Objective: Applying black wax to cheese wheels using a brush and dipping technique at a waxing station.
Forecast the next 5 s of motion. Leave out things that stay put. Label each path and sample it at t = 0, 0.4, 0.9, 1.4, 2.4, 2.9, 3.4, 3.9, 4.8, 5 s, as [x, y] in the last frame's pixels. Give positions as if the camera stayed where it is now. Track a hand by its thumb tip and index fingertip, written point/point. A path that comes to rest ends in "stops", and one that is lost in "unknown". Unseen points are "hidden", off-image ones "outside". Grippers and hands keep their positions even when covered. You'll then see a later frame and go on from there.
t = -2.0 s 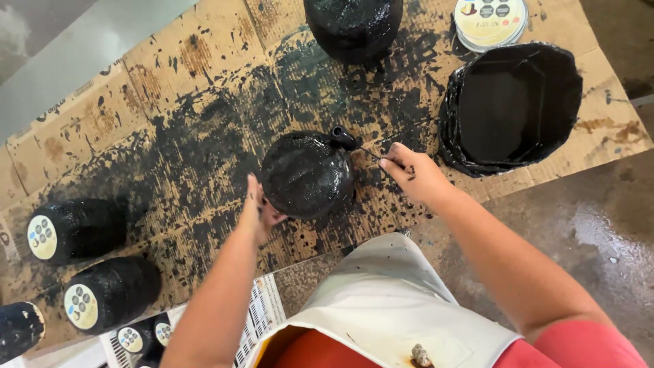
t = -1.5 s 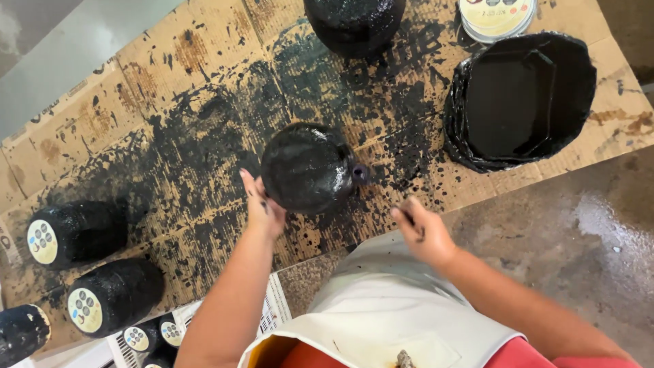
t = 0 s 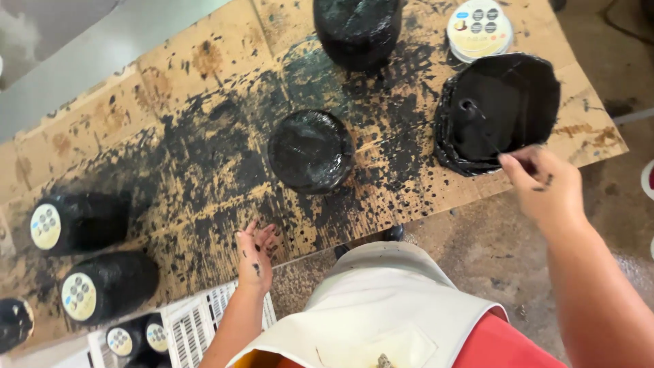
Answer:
small black paint roller: [482, 127] [508, 105] [342, 153] [356, 151] [361, 143] [364, 148] [358, 177] [336, 166] [351, 146] [376, 153]
left hand: [239, 233]/[254, 220] [236, 242]/[253, 227] [228, 233]/[248, 222] [212, 221]/[237, 212] [228, 208]/[250, 203] [239, 220]/[257, 212] [236, 249]/[256, 236] [229, 253]/[249, 240] [232, 256]/[254, 241] [234, 254]/[255, 241]
right hand: [504, 157]/[506, 159] [520, 147]/[520, 148] [371, 179]/[380, 176] [376, 180]/[381, 183] [375, 170]/[378, 180] [380, 175]/[382, 183] [388, 198]/[391, 198] [362, 173]/[364, 172] [389, 165]/[387, 171] [402, 173]/[401, 178]

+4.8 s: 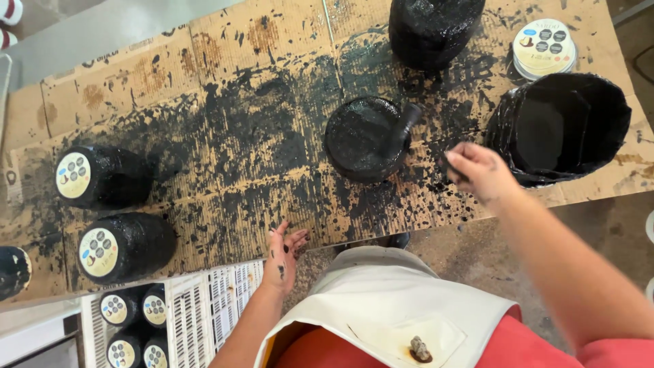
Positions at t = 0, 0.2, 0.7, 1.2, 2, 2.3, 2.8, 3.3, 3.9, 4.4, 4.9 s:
small black paint roller: [413, 139] [434, 150] [422, 151] [409, 179] [421, 161] [381, 201] [494, 165] [561, 177] [549, 180] [550, 174] [550, 174]
left hand: [268, 232]/[286, 221] [269, 231]/[286, 221] [271, 227]/[288, 218] [263, 224]/[281, 216] [257, 202]/[276, 198] [259, 193]/[279, 190] [276, 177]/[296, 174] [296, 184]/[313, 181] [304, 159]/[313, 159] [303, 133]/[321, 139] [307, 133]/[326, 137]
right hand: [450, 164]/[446, 169] [458, 174]/[456, 178] [449, 186]/[446, 191] [428, 206]/[426, 209] [428, 196]/[430, 200] [392, 227]/[397, 226] [495, 208]/[498, 210] [553, 207]/[559, 207] [547, 209]/[554, 204] [439, 145]/[428, 147] [414, 114]/[402, 134]

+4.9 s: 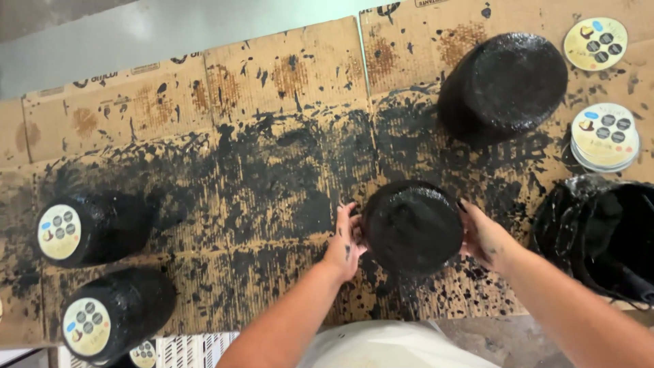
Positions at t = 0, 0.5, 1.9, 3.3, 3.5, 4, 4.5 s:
black waxed cheese wheel: [413, 228] [403, 167] [383, 81] stops
left hand: [338, 207]/[355, 204] [337, 128]/[353, 132] outside/[387, 38] [257, 356]/[252, 347] outside outside outside
right hand: [461, 200]/[441, 212] [454, 173]/[428, 179] [420, 143]/[403, 128] [399, 220]/[386, 217] [259, 276]/[245, 267] outside outside

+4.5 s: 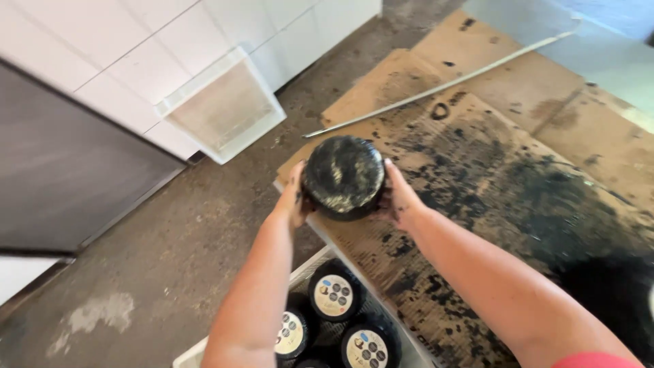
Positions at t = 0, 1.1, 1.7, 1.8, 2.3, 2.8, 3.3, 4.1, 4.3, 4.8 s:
patchy black-coated cheese wheel: [344, 178] outside outside outside outside stops
left hand: [307, 164]/[309, 167] outside outside outside outside outside outside outside outside outside
right hand: [383, 161]/[378, 176] outside outside outside outside unknown

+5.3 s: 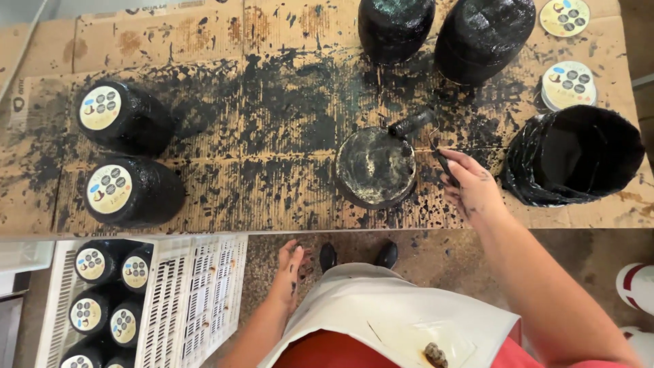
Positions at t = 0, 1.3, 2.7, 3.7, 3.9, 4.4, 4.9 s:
small black paint roller: [421, 135] [416, 120] [357, 128] [344, 157] [378, 180] [399, 189] [400, 157]
left hand: [300, 248]/[297, 241] [282, 229]/[285, 227] [269, 223]/[276, 223] [249, 229]/[257, 228] [245, 227]/[254, 226] [245, 229]/[254, 225] [254, 230]/[262, 228]
right hand: [453, 169]/[443, 157] [451, 124]/[437, 121] [393, 142]/[397, 146] [373, 204]/[379, 208] [398, 222]/[400, 202] [416, 223]/[418, 211] [415, 201]/[418, 204]

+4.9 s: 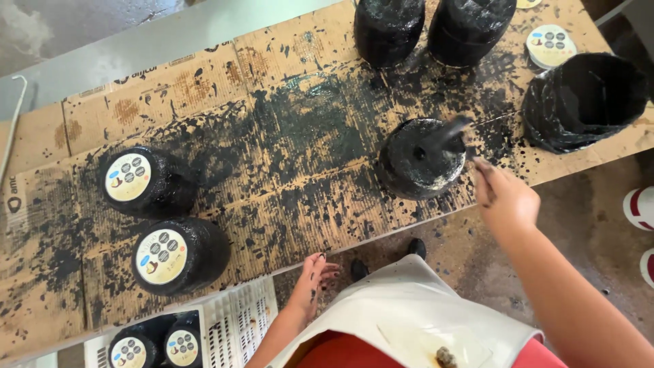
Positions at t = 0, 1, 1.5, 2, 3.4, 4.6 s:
small black paint roller: [456, 141] [464, 139] [479, 164] [474, 184] [469, 193] [435, 192]
left hand: [322, 257]/[324, 254] [333, 249]/[334, 245] [337, 239]/[338, 239] [339, 237]/[341, 236] [321, 249]/[323, 247] [316, 251]/[320, 248]
right hand: [482, 178]/[481, 181] [494, 176]/[488, 169] [503, 197]/[494, 188] [495, 214]/[492, 200] [492, 227]/[490, 221] [459, 225]/[457, 219]

